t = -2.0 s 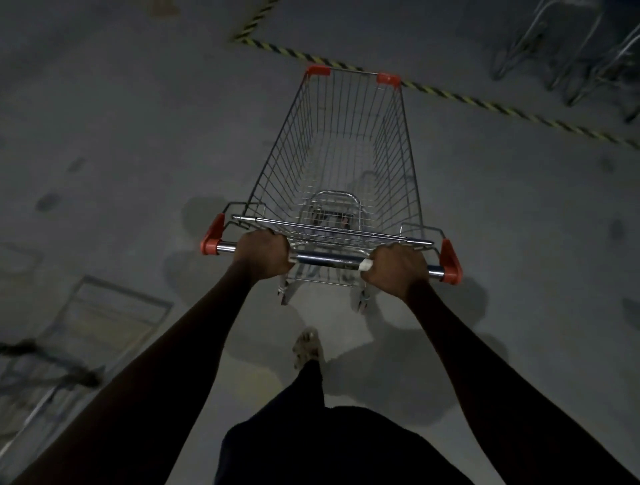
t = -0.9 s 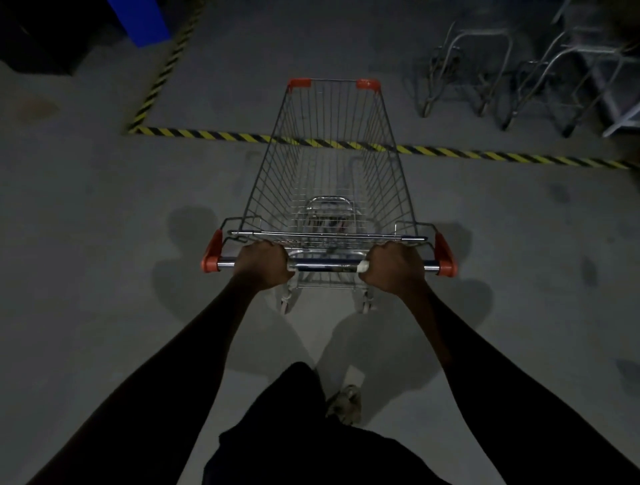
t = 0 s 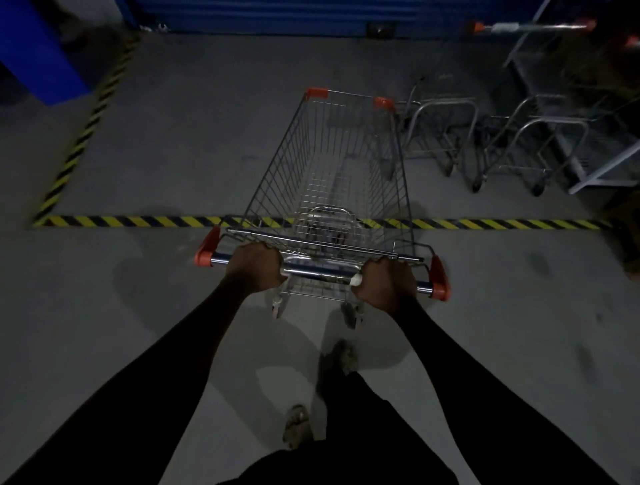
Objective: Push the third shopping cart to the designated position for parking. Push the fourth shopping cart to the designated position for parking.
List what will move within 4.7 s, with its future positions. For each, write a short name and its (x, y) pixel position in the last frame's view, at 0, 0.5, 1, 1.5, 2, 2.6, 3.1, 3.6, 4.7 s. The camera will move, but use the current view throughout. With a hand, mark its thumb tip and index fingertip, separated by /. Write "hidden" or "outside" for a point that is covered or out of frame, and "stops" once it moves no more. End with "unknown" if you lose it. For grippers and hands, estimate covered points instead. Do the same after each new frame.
wire shopping cart with red corners: (333, 196) (365, 75) (369, 14) outside outside outside outside hidden hidden
left hand: (284, 276)/(271, 263) (322, 156)/(309, 150) (332, 87)/(322, 83) (335, 28)/(329, 26) (334, 25)/(330, 14) (326, 73)/(305, 49) (246, 181)/(200, 176) (135, 470)/outside unknown
right hand: (359, 287)/(378, 287) (376, 153)/(388, 157) (376, 80)/(388, 89) (373, 30)/(382, 34) (375, 24)/(382, 26) (341, 69)/(338, 54) (256, 161)/(233, 146) (136, 396)/(89, 406) unknown

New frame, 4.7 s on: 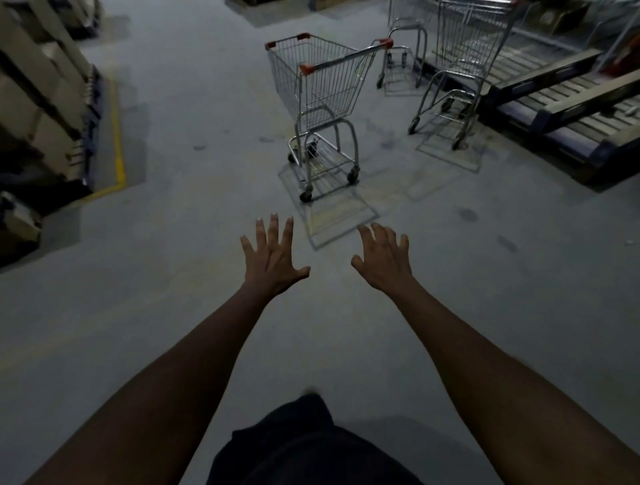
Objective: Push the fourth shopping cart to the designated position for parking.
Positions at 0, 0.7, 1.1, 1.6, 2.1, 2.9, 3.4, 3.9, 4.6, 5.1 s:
wire shopping cart with red corners and white handle tape: (320, 105) (320, 105) (320, 105) (320, 105) (307, 102) (308, 110) (297, 130) (313, 174) (466, 269) (628, 361)
left hand: (311, 269)/(288, 216) (372, 122)/(355, 91) (375, 79)/(359, 52) (364, 62)/(347, 43) (342, 71)/(331, 67) (348, 76)/(341, 78) (372, 91)/(366, 97) (412, 119)/(411, 126) (549, 172)/(556, 179) (632, 232)/outside
right hand: (355, 257)/(364, 226) (393, 130)/(400, 101) (399, 83)/(399, 58) (385, 60)/(380, 41) (366, 64)/(361, 58) (373, 66)/(375, 64) (381, 75)/(381, 73) (395, 96)/(391, 95) (487, 156)/(479, 155) (559, 234)/(547, 233)

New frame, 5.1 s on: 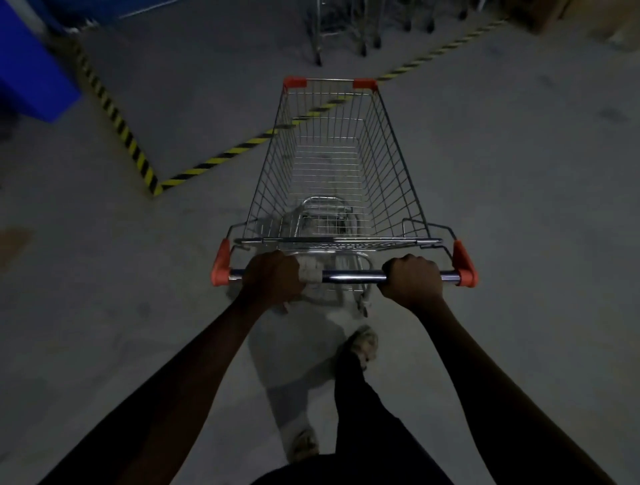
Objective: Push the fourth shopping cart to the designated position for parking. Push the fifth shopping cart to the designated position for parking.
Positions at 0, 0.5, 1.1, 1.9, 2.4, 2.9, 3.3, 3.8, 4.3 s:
wire shopping cart with red corners and white handle tape: (330, 190) (311, 85) outside outside outside outside outside outside outside
left hand: (302, 286)/(291, 274) (301, 158)/(288, 163) (293, 55)/(281, 58) outside outside outside outside outside outside
right hand: (382, 279)/(396, 279) (362, 153)/(372, 151) (340, 49)/(347, 49) outside outside outside outside outside outside

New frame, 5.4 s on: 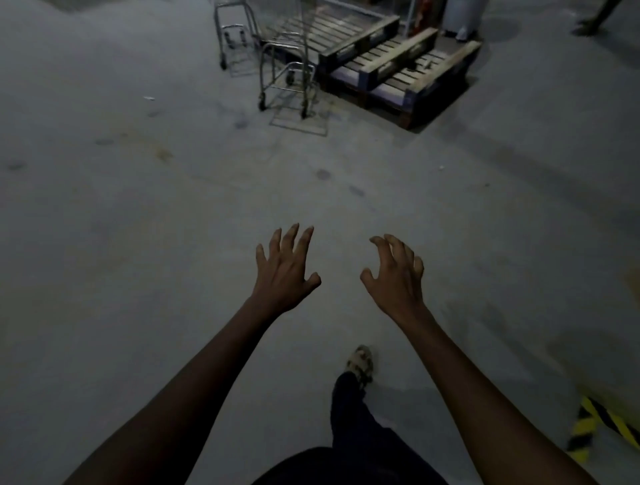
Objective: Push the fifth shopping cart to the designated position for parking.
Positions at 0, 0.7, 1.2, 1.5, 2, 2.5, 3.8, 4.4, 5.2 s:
wire shopping cart with red corners: (288, 55) (288, 55) (288, 55) (288, 55) (288, 55) (288, 55) outside outside outside
left hand: (317, 272)/(307, 226) (301, 123)/(287, 87) (270, 68)/(258, 37) (267, 55)/(258, 21) (258, 11)/outside outside outside outside (248, 8)/(254, 9)
right hand: (366, 271)/(374, 241) (331, 112)/(332, 91) (300, 61)/(304, 43) (286, 49)/(292, 32) (276, 9)/outside outside outside outside (241, 15)/(247, 20)

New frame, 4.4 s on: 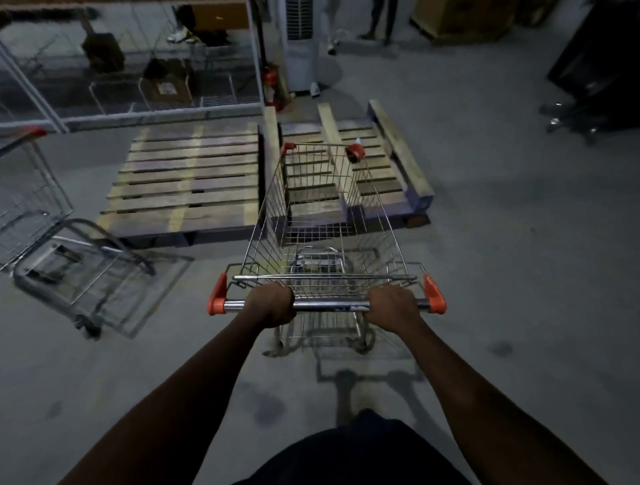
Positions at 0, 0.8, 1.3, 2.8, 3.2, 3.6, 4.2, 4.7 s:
wire shopping cart with red corners: (320, 235) (512, 308) outside outside outside outside outside outside
left hand: (292, 308)/(285, 301) (475, 384)/(465, 366) outside outside outside outside outside outside
right hand: (364, 311)/(372, 302) (569, 452)/(581, 446) outside outside outside outside outside outside

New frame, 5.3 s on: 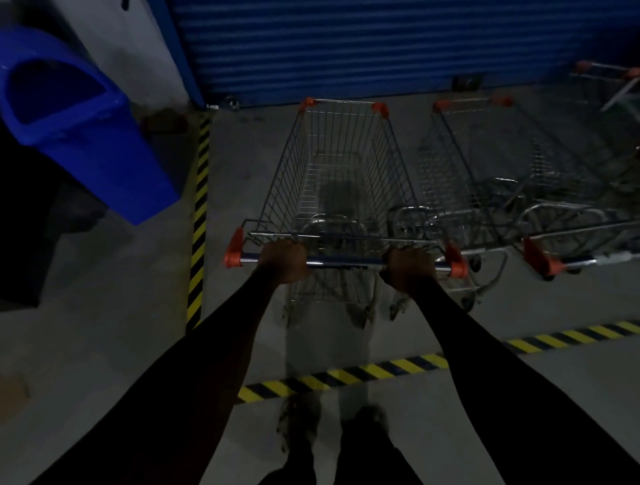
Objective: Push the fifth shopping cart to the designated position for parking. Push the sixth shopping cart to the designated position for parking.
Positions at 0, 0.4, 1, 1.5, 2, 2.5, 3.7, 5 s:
wire shopping cart with red corners: (338, 195) (362, 145) (376, 131) (381, 189) (381, 189) hidden hidden hidden
left hand: (308, 270)/(298, 259) (341, 209)/(330, 201) (373, 207)/(364, 181) (295, 331)/(258, 306) outside unknown
right hand: (385, 269)/(394, 260) (408, 207)/(415, 200) (414, 199)/(419, 178) (296, 316)/(276, 284) outside outside unknown

